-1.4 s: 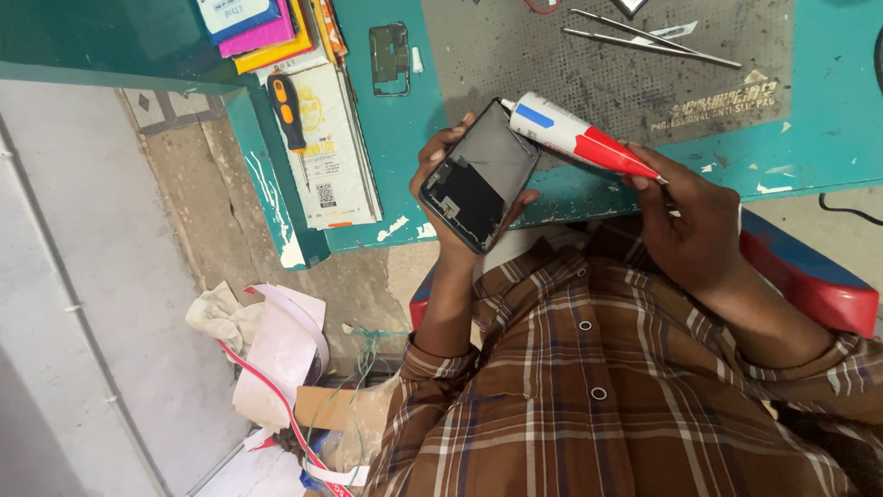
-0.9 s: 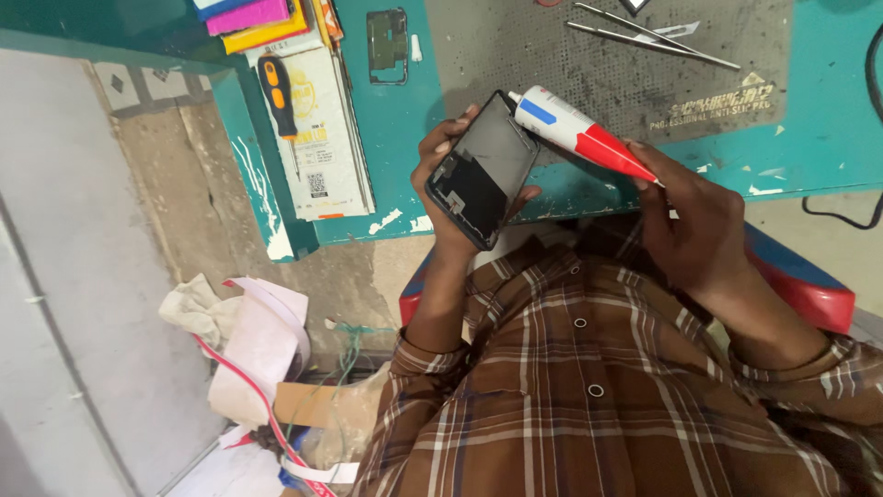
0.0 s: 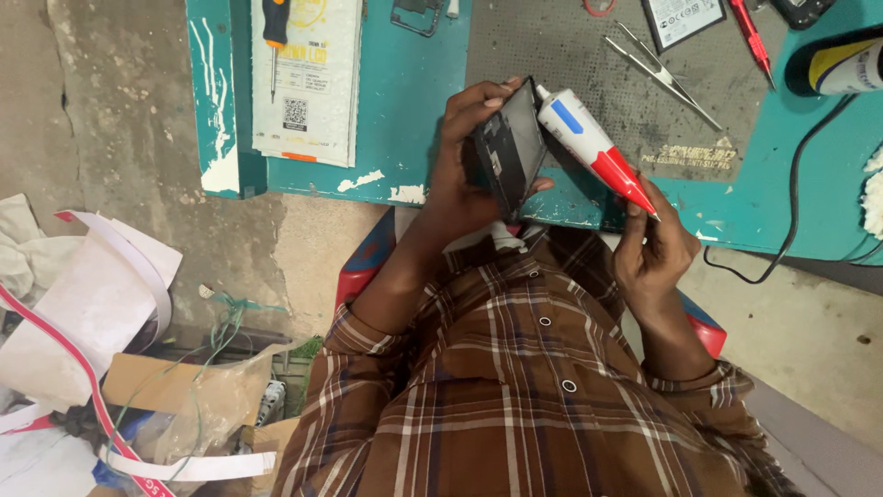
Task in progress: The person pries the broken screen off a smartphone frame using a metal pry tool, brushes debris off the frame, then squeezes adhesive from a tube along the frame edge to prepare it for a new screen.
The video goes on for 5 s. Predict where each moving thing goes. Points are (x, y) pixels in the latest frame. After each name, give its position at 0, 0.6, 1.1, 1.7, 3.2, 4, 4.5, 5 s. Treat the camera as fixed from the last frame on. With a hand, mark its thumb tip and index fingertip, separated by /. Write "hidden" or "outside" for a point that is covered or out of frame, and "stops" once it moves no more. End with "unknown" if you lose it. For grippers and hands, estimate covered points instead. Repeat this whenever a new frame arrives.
red and white adhesive tube: (593, 149) (590, 149) (591, 149) (590, 150) (588, 153) (592, 183) (593, 202) (629, 199)
left hand: (552, 190)/(496, 107) (552, 191)/(498, 113) (551, 196)/(500, 115) (551, 194)/(500, 116) (550, 198)/(513, 114) (548, 198)/(512, 117) (547, 196)/(509, 123) (542, 191)/(486, 115)
right hand: (637, 199)/(646, 175) (634, 198)/(643, 174) (636, 199)/(645, 173) (637, 199)/(646, 173) (634, 205)/(645, 177) (642, 244)/(645, 204) (649, 266)/(644, 224) (678, 226)/(667, 208)

